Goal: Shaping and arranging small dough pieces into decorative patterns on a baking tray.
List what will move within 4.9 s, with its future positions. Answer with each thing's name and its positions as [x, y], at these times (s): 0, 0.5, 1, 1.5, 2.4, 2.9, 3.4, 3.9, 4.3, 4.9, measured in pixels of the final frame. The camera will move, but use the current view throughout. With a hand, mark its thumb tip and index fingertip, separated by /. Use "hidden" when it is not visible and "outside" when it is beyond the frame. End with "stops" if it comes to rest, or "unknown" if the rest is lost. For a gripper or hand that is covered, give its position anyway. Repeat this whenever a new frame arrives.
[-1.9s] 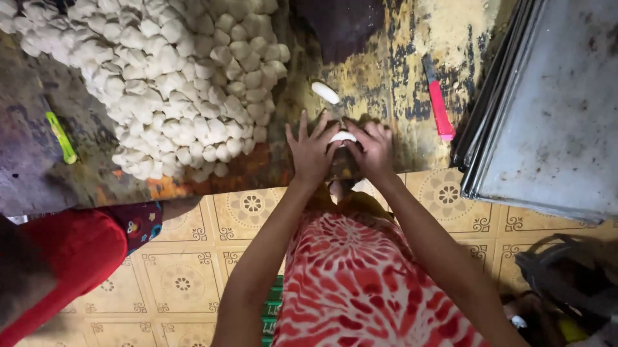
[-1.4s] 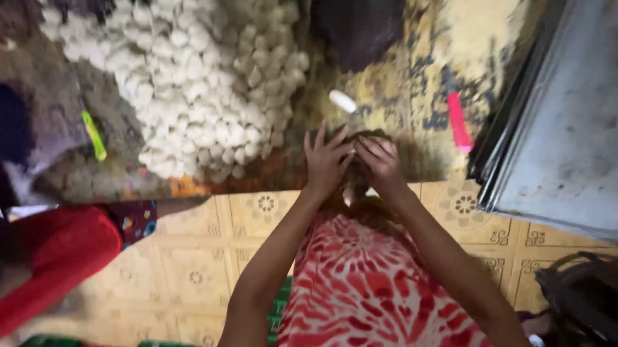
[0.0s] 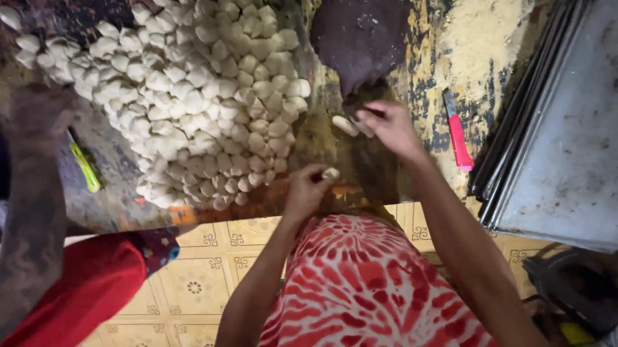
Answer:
small white dough roll: [330, 174] [358, 164] [361, 164] [361, 164] [359, 173] [353, 158] [347, 140] stops
small white dough roll: hidden hidden hidden hidden hidden hidden hidden [325, 181] [362, 173] [359, 170]
left hand: [337, 179]/[331, 169] [365, 174]/[368, 168] [360, 174]/[363, 162] [362, 186]/[361, 169] [360, 187]/[359, 172] [359, 193]/[359, 179] [293, 176]/[290, 169] [329, 186]/[325, 172] [364, 181]/[358, 171] [356, 176]/[355, 170]
right hand: [362, 117]/[364, 115] [373, 189]/[372, 174] [371, 173]/[366, 161] [364, 177]/[369, 171] [366, 184]/[363, 172] [364, 193]/[363, 184] [357, 152]/[362, 144] [365, 90]/[371, 85] [382, 177]/[381, 168] [373, 179]/[367, 172]

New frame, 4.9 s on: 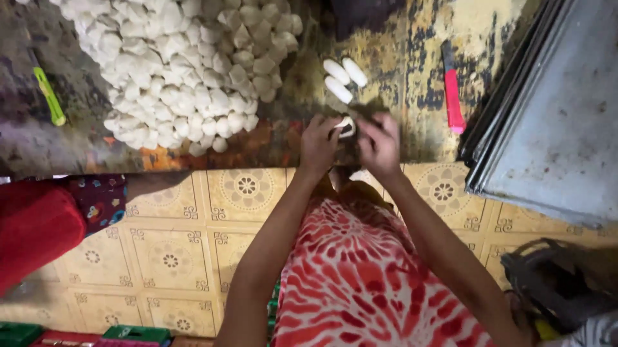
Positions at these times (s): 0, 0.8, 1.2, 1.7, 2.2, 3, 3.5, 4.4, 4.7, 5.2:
small white dough roll: [346, 126] [344, 138] [346, 128] [345, 141] [340, 139] [357, 94] stops
small white dough roll: hidden hidden hidden hidden hidden [311, 98] [339, 139] [345, 128] [345, 128] [349, 143]
left hand: [341, 127]/[341, 121] [340, 141]/[340, 128] [344, 139]/[340, 128] [344, 145]/[343, 131] [342, 141]/[343, 114] [316, 105]/[311, 88] [338, 141]/[336, 130] [343, 131]/[344, 121] [345, 137]/[344, 118] [340, 142]/[338, 128]
right hand: [359, 132]/[353, 122] [348, 140]/[348, 130] [347, 139]/[353, 129] [351, 143]/[351, 133] [348, 140]/[350, 135] [370, 31]/[381, 19] [359, 68]/[364, 64] [356, 136]/[350, 122] [349, 135]/[353, 133] [348, 141]/[350, 129]

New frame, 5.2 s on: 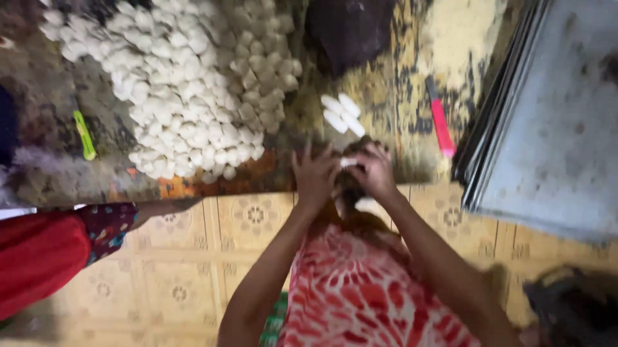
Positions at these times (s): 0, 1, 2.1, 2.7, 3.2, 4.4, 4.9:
small white dough roll: [349, 162] [339, 161] [336, 128] stops
small white dough roll: hidden hidden [311, 141] [335, 152] [334, 152] [338, 163] [336, 168]
left hand: [339, 161]/[337, 148] [340, 167]/[338, 150] [314, 150]/[313, 132] [339, 157]/[337, 154] [331, 160]/[330, 151] [336, 170]/[334, 160] [335, 175]/[332, 160]
right hand: [347, 160]/[349, 149] [347, 166]/[344, 158] [355, 59]/[360, 47] [350, 159]/[345, 149] [343, 160]/[336, 153] [342, 171]/[339, 159] [340, 171]/[338, 165]

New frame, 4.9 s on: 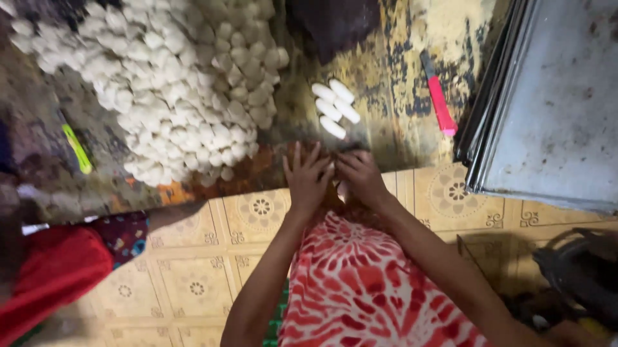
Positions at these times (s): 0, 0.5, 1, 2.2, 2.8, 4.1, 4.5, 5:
pink utility knife: [437, 99] [437, 99] [425, 104] hidden hidden hidden hidden hidden
small white dough roll: [334, 166] [349, 127] hidden hidden hidden hidden hidden hidden
left hand: [334, 172]/[330, 158] [345, 149]/[343, 122] [348, 113]/[346, 85] [339, 112]/[339, 92] [338, 110]/[337, 92] [324, 112]/[324, 94] [323, 116]/[322, 94] [322, 121]/[321, 102]
right hand: [339, 168]/[336, 163] [355, 136]/[361, 129] [412, 114]/[417, 105] [342, 140]/[344, 115] [335, 131]/[339, 103] [328, 142]/[329, 119] [320, 134]/[323, 113] [327, 167]/[328, 140]

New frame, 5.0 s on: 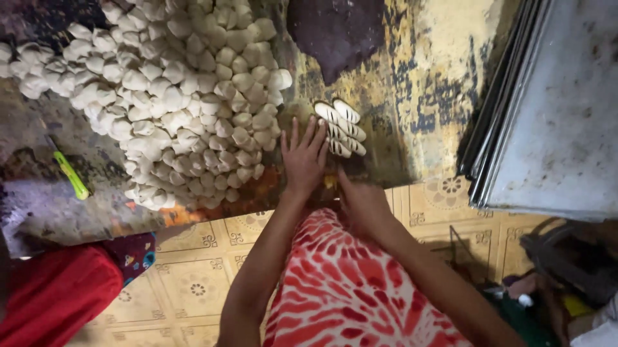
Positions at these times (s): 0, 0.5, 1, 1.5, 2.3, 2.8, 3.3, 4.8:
dark purple filling mound: [335, 31] [335, 31] [335, 31] [335, 31] [335, 31] [335, 31] [335, 31] [316, 20]
cluster of white dough rolls: [339, 127] [353, 134] [392, 133] [456, 99] [459, 24] [568, 21] [589, 28] [589, 28]
left hand: [328, 142]/[327, 123] [328, 150]/[342, 97] [377, 135]/[370, 99] [452, 83]/[459, 77] [467, 56]/[503, 29] outside [504, 34]/[515, 0] [294, 12]/outside
right hand: [336, 192]/[337, 165] [364, 164]/[386, 119] [376, 171]/[397, 132] [441, 124]/[483, 96] [445, 142]/[463, 121] [585, 48]/[612, 24] [554, 65]/[567, 51] outside

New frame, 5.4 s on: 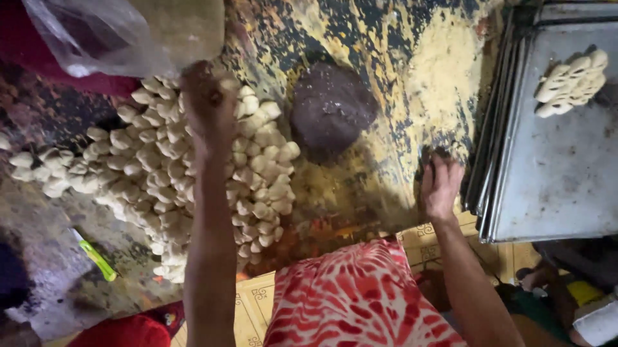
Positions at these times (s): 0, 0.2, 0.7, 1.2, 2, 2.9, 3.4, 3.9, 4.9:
small white dough roll: [226, 87] [317, 177] [329, 209] [365, 197] [365, 200] [362, 199] [364, 204] [356, 204] [337, 188]
left hand: [235, 90]/[238, 90] [326, 181]/[319, 169] [332, 215]/[327, 202] [364, 195]/[365, 189] [364, 209]/[361, 197] [363, 209]/[357, 197] [368, 216]/[362, 203] [279, 207]/[274, 195] [354, 213]/[351, 206]
right hand: [428, 168]/[431, 158] [406, 165]/[409, 158] [330, 161]/[335, 157] [380, 210]/[377, 198] [366, 206]/[368, 198] [366, 203]/[365, 196] [369, 214]/[370, 207] [360, 210]/[360, 208] [366, 200]/[367, 192]

